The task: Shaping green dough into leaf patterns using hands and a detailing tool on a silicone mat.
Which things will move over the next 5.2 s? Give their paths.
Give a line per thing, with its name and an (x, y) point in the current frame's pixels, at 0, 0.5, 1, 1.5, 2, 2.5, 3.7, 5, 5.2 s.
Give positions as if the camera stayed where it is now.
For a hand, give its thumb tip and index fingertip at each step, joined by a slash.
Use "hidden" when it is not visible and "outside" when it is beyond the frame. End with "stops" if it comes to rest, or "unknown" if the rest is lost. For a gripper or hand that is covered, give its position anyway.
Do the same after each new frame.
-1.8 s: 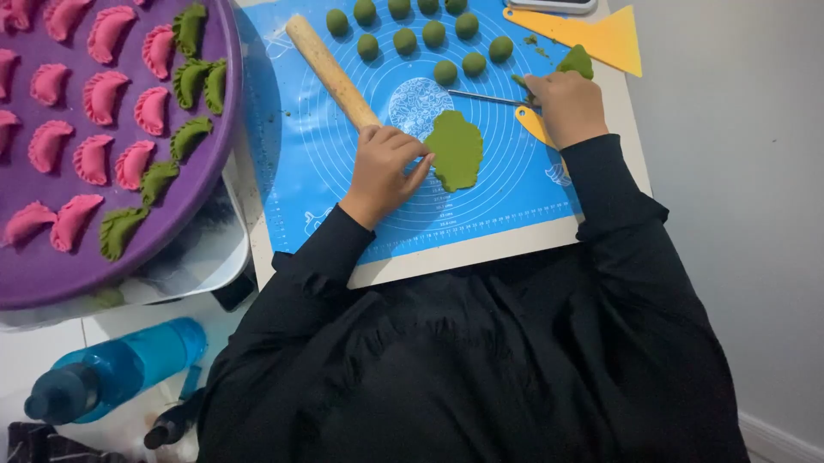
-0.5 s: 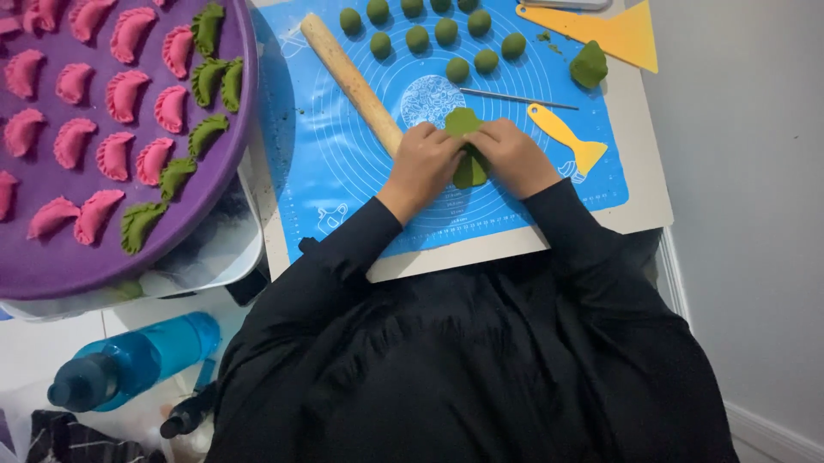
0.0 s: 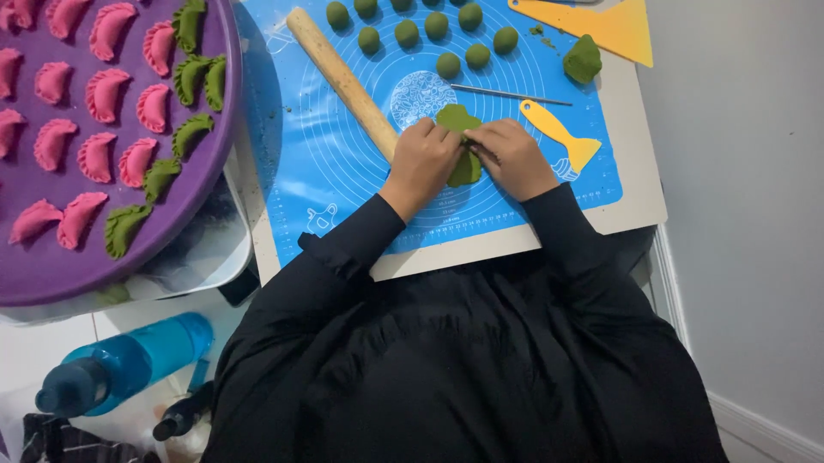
left hand: (456, 144)/(452, 144) (452, 136)/(448, 146) (445, 141)/(446, 137) (455, 146)/(454, 139) (456, 144)/(450, 143) (462, 147)/(458, 137) (449, 144)/(464, 123) (452, 151)/(454, 142) (454, 145)/(454, 146)
right hand: (473, 144)/(467, 135) (479, 138)/(472, 129) (473, 135)/(466, 128) (459, 143)/(459, 141) (463, 138)/(470, 135) (480, 137)/(484, 135) (464, 147)/(470, 135) (465, 144)/(473, 135) (464, 141)/(470, 143)

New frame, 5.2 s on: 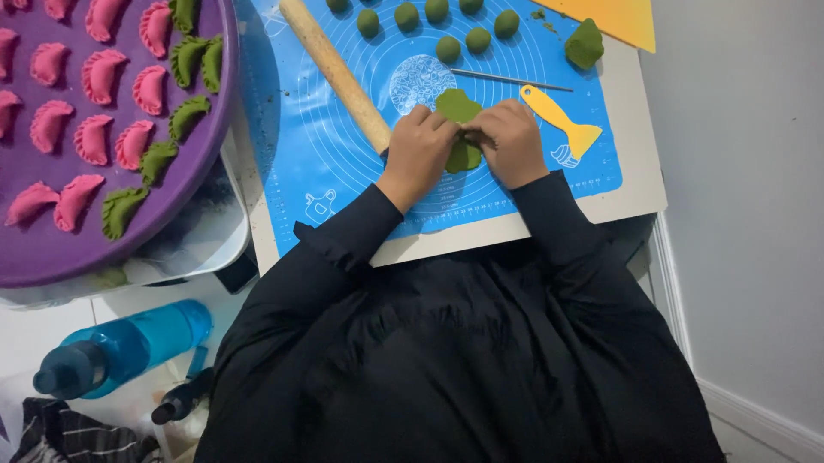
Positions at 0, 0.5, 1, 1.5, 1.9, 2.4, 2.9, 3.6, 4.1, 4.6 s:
flattened green dough piece: (461, 130) (463, 130) (462, 130) (456, 132) (461, 128) (456, 111) stops
left hand: (452, 132)/(452, 132) (458, 142)/(458, 124) (449, 126)/(451, 110) (434, 123)/(443, 106) (453, 138)/(465, 134) (455, 137)/(461, 125) (450, 111)/(452, 88) (442, 121)/(447, 107) (462, 174)/(443, 111) (480, 127)/(473, 112)
right hand: (462, 128)/(468, 130) (474, 121)/(473, 122) (465, 88)/(455, 77) (462, 127)/(466, 117) (460, 159)/(476, 159) (469, 123)/(472, 124) (467, 104)/(465, 82) (477, 93)/(470, 93) (459, 153)/(476, 110) (471, 144)/(479, 108)

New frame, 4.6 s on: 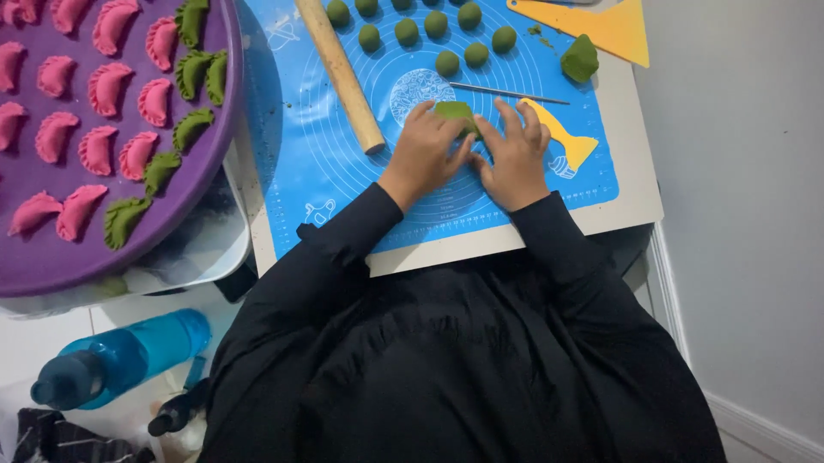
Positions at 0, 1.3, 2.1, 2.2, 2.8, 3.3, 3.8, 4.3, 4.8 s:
small yellow plastic scraper: (563, 135) (554, 125) (542, 118) (530, 115) (497, 115) (512, 109) (487, 111) (486, 84) (476, 99)
left hand: (478, 137)/(471, 123) (485, 152)/(476, 134) (469, 140)/(473, 137) (469, 148)/(477, 137) (451, 138)/(458, 93) (438, 152)/(440, 100) (438, 151)/(435, 97) (436, 152)/(435, 97) (438, 152)/(426, 93)
right hand: (470, 153)/(477, 119) (551, 128)/(565, 123) (548, 98)/(551, 97) (535, 94)/(553, 76) (497, 108)/(509, 91) (518, 93)/(531, 77) (487, 109)/(493, 98) (480, 76)/(494, 48) (480, 92)/(480, 93)

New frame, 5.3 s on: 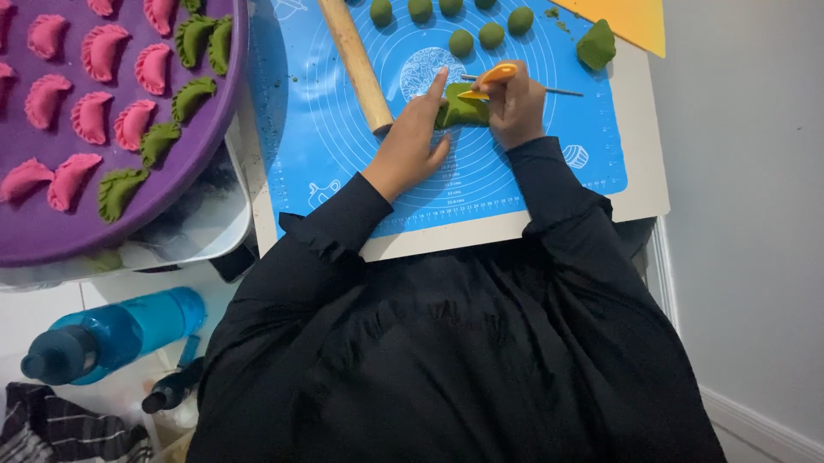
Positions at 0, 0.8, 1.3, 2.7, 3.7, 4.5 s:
flattened green dough piece: (463, 108) (463, 108) (467, 111) (461, 114) (456, 113) (445, 117)
small yellow plastic scraper: (487, 82) (484, 82) (494, 75) (493, 77) (481, 76) (454, 83)
thin green dough strip: hidden (459, 83) (465, 82) (460, 83) hidden (480, 74)
left hand: (450, 136)/(442, 72) (451, 134)/(441, 71) (455, 146)/(449, 73) (450, 129)/(430, 62) (441, 131)/(424, 62) (434, 127)/(419, 57)
right hand: (490, 77)/(487, 76) (492, 77)/(489, 79) (486, 76)/(509, 57) (480, 78)/(489, 72) (466, 80)/(470, 79) (441, 101)/(442, 100)

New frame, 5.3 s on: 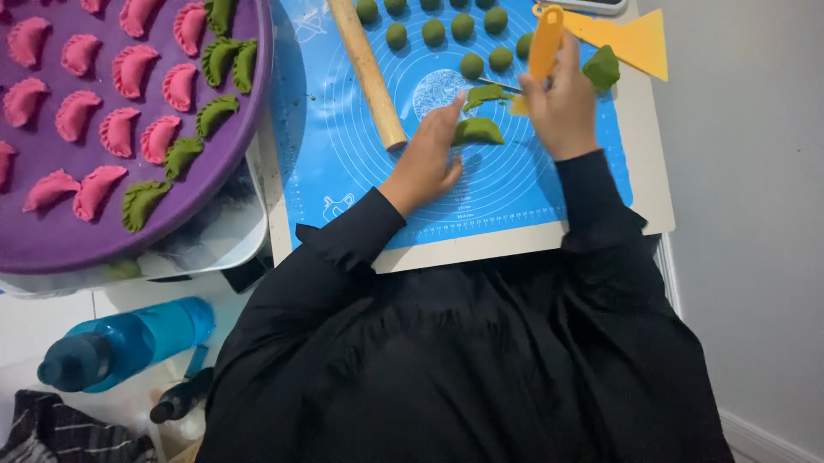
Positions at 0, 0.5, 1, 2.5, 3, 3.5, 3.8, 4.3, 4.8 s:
small yellow plastic scraper: (539, 60) (556, 116) (566, 135) stops
left hand: (455, 155)/(463, 96) (469, 167)/(477, 107) (478, 175)/(476, 103) (493, 180)/(491, 107) (499, 178)/(487, 103) (490, 179)/(469, 107) (489, 188)/(462, 111) (484, 191)/(453, 119) (482, 183)/(463, 115)
right hand: (521, 73)/(552, 31) (556, 129)/(565, 101) (477, 145)/(479, 123) (479, 148)/(491, 128) (482, 151)/(494, 131) (481, 148)/(495, 127) (485, 144)/(500, 142) (493, 147)/(502, 153) (481, 152)/(499, 132)

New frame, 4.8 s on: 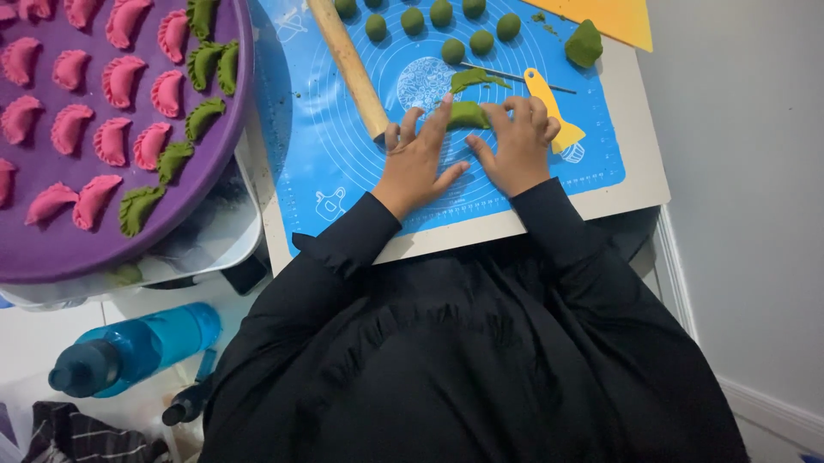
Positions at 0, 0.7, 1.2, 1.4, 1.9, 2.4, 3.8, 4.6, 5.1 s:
left hand: (471, 165)/(446, 96) (481, 166)/(453, 88) (482, 160)/(460, 83) (486, 158)/(462, 78) (486, 157)/(451, 78) (487, 161)/(452, 83) (471, 182)/(432, 111) (460, 148)/(442, 94) (462, 142)/(439, 84)
right hand: (468, 135)/(485, 113) (469, 127)/(476, 105) (457, 130)/(467, 107) (458, 123)/(468, 104) (460, 125)/(473, 103) (468, 124)/(484, 116) (481, 134)/(489, 139) (546, 90)/(560, 68) (509, 68)/(516, 67)

